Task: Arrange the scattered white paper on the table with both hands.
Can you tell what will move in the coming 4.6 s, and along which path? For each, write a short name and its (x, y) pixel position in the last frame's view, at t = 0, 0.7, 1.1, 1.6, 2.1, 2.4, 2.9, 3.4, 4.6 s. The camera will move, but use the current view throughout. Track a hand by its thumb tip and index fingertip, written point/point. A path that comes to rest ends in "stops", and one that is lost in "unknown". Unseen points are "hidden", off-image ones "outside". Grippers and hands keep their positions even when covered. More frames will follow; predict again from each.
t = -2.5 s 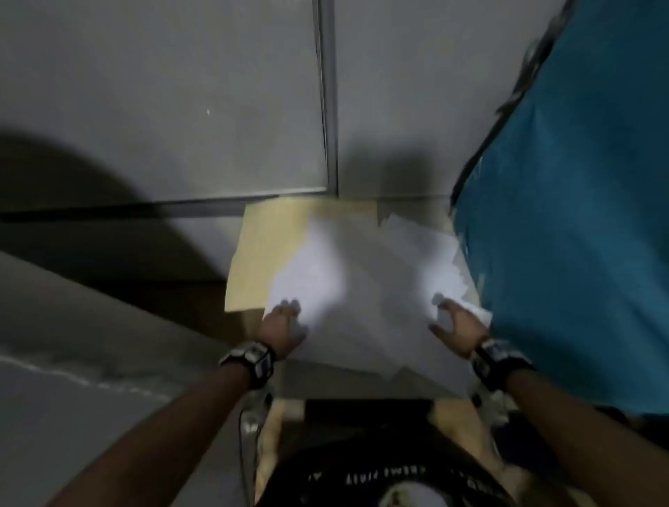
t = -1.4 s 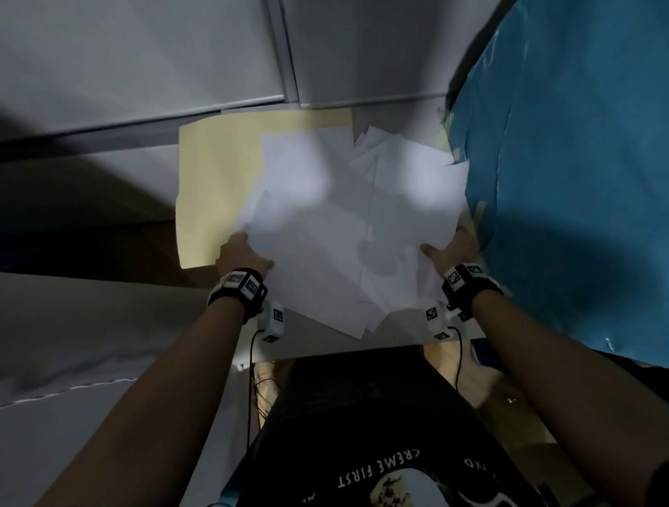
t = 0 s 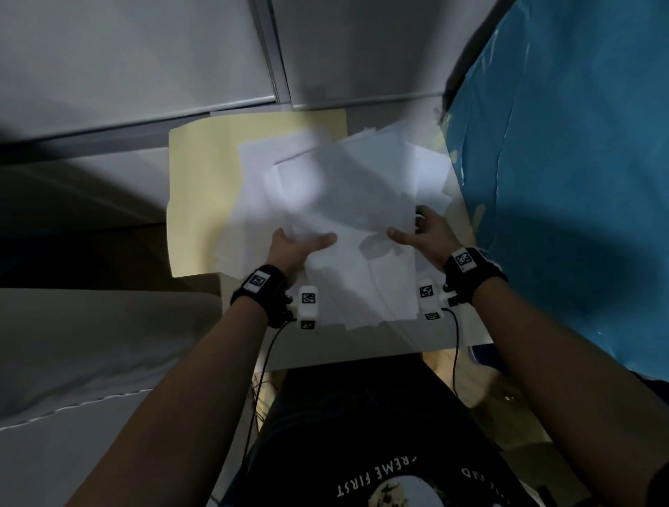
white paper sheets: (350, 230) (340, 251) (337, 249) (333, 246) (337, 240) (335, 243) (330, 242) (334, 244) (345, 229)
left hand: (335, 241)/(323, 237) (314, 272)/(299, 262) (326, 265)/(299, 256) (311, 256)/(286, 235) (291, 215)/(297, 228) (298, 248)/(287, 236) (288, 252)/(280, 240) (296, 253)/(290, 242) (287, 224)/(305, 241)
right hand: (388, 232)/(401, 214) (381, 222)/(383, 212) (375, 217)/(373, 213) (451, 160)/(463, 165) (360, 231)/(368, 227) (389, 220)/(424, 210) (386, 221)/(399, 218) (365, 225)/(397, 214) (394, 217)/(418, 210)

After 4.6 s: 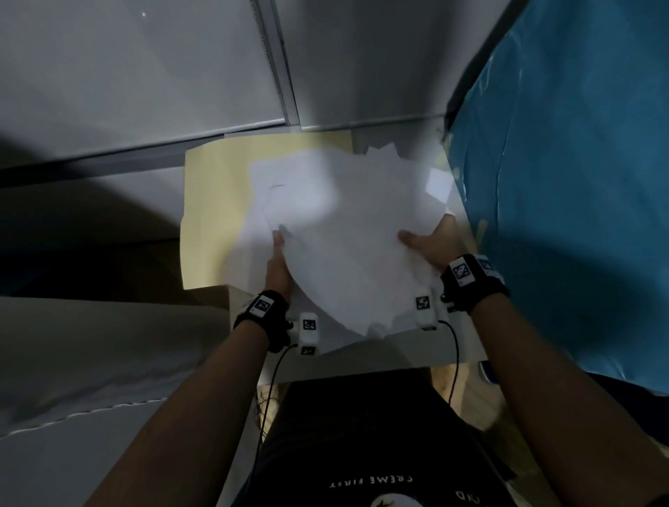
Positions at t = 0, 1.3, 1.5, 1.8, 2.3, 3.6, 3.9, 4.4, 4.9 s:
white paper sheets: (350, 243) (333, 245) (329, 249) (341, 226) (346, 225) (350, 245) (362, 230) (350, 255) (350, 254)
left hand: (295, 238)/(312, 254) (308, 280)/(297, 266) (316, 276)/(304, 265) (324, 253)/(306, 245) (338, 229)/(317, 220) (322, 278)/(305, 265) (312, 263)/(311, 262) (321, 277)/(302, 254) (324, 278)/(306, 253)
right hand: (398, 231)/(422, 224) (374, 237)/(391, 209) (347, 258)/(355, 240) (360, 240)/(379, 220) (357, 228)/(375, 206) (478, 182)/(479, 193) (440, 180)/(440, 189) (413, 233)/(442, 239) (418, 218)/(424, 217)

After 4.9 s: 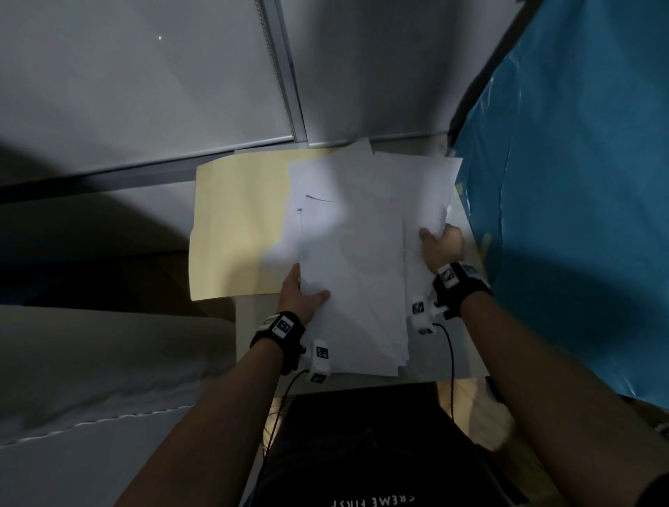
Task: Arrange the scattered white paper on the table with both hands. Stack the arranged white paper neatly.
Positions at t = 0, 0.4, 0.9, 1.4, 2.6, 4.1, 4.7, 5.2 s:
white paper sheets: (355, 267) (360, 260) (373, 225) (372, 270) (357, 269) (399, 261) (387, 277) (368, 261)
left hand: (330, 291)/(312, 266) (326, 286)/(313, 261) (328, 288)/(304, 263) (312, 268)/(307, 275) (332, 287)/(319, 281) (344, 283)/(287, 276) (339, 291)/(299, 289) (322, 285)/(309, 285)
right hand: (423, 232)/(428, 231) (461, 206)/(456, 196) (482, 160)/(489, 159) (438, 263)/(437, 264) (378, 268)/(399, 258) (440, 267)/(457, 263) (411, 299)/(423, 285) (419, 265)/(430, 252)

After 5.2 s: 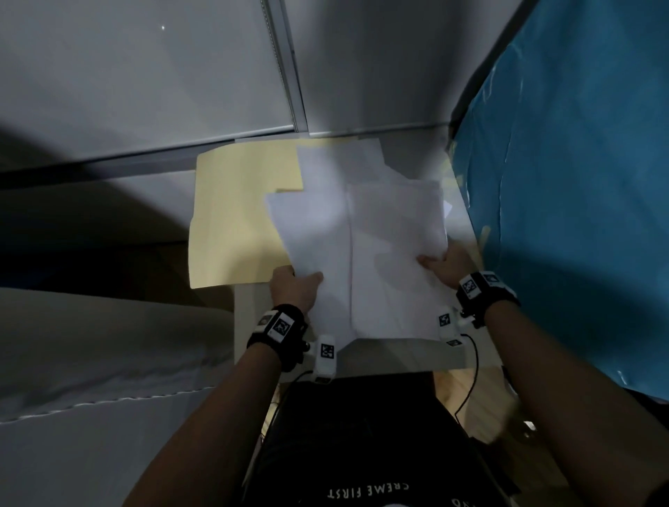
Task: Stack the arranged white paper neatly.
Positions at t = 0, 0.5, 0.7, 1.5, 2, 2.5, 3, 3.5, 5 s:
white paper sheets: (366, 251) (365, 233) (370, 212) (364, 250) (362, 212) (334, 216) (323, 253) (340, 267) (353, 255)
left hand: (320, 274)/(307, 275) (266, 221)/(248, 198) (214, 160)/(198, 131) (349, 277)/(327, 263) (346, 238)/(320, 220) (313, 243)/(303, 236) (302, 275)/(289, 270) (322, 279)/(303, 265) (336, 284)/(322, 267)
right hand: (417, 256)/(428, 243) (439, 240)/(453, 225) (431, 240)/(443, 233) (389, 265)/(398, 237) (380, 236)/(403, 214) (441, 221)/(434, 238) (400, 241)/(453, 231) (488, 193)/(486, 189) (379, 263)/(386, 239)

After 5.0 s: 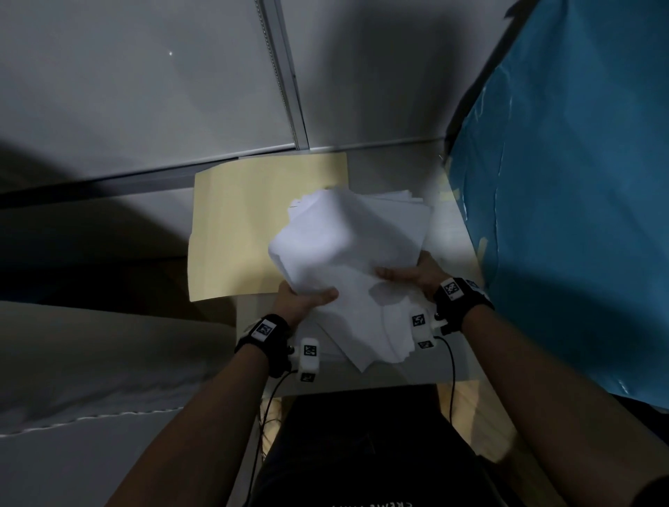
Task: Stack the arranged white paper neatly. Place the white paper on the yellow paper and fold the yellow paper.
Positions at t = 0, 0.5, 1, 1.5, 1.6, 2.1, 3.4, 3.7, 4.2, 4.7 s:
white paper sheets: (353, 267) (359, 205) (355, 217) (370, 242) (375, 252) (354, 234) (361, 253) (340, 204) (353, 226) (388, 220)
left hand: (337, 296)/(323, 279) (341, 229)/(313, 211) (346, 248)/(323, 238) (340, 240)/(267, 195) (351, 245)/(299, 177) (302, 249)/(286, 242) (332, 264)/(306, 275) (323, 236)/(294, 223) (335, 255)/(320, 247) (318, 288)/(309, 255)
right hand: (379, 275)/(385, 251) (380, 233)/(400, 197) (371, 244)/(389, 225) (413, 252)/(412, 243) (416, 258)/(411, 248) (415, 238)/(419, 222) (402, 235)/(406, 211) (363, 238)/(369, 215) (376, 246)/(391, 249) (414, 231)/(416, 223)

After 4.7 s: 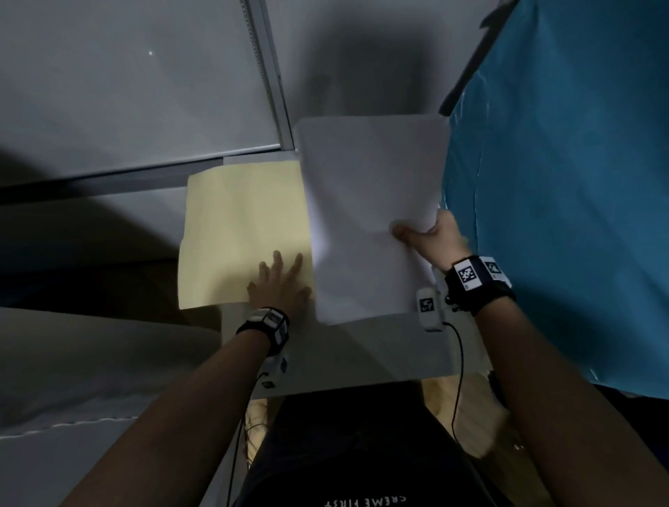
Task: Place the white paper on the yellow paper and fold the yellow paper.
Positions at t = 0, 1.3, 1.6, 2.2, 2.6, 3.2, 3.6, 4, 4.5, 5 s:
white paper sheets: (373, 220) (376, 274) (371, 273) (370, 272) (368, 272) (365, 273) (374, 266) hidden hidden hidden
yellow paper folder: (261, 232) (330, 278) (323, 276) (323, 276) (323, 276) (321, 277) (329, 275) (355, 263) (312, 250) (278, 229)
left hand: (304, 288)/(295, 255) (288, 297)/(249, 268) (277, 302)/(218, 301) (302, 299)/(243, 287) (287, 293)/(230, 286) (281, 301)/(216, 296) (275, 227)/(299, 245) (347, 312)/(337, 272) (291, 300)/(271, 282) (252, 263)/(233, 254)
right hand: (398, 230)/(400, 222) (410, 252)/(428, 262) (411, 266)/(418, 265) (406, 272)/(420, 269) (402, 272)/(418, 269) (406, 283)/(413, 271) (412, 276)/(423, 266) (414, 240)/(405, 266) (359, 272)/(368, 253) (321, 255)/(328, 239)

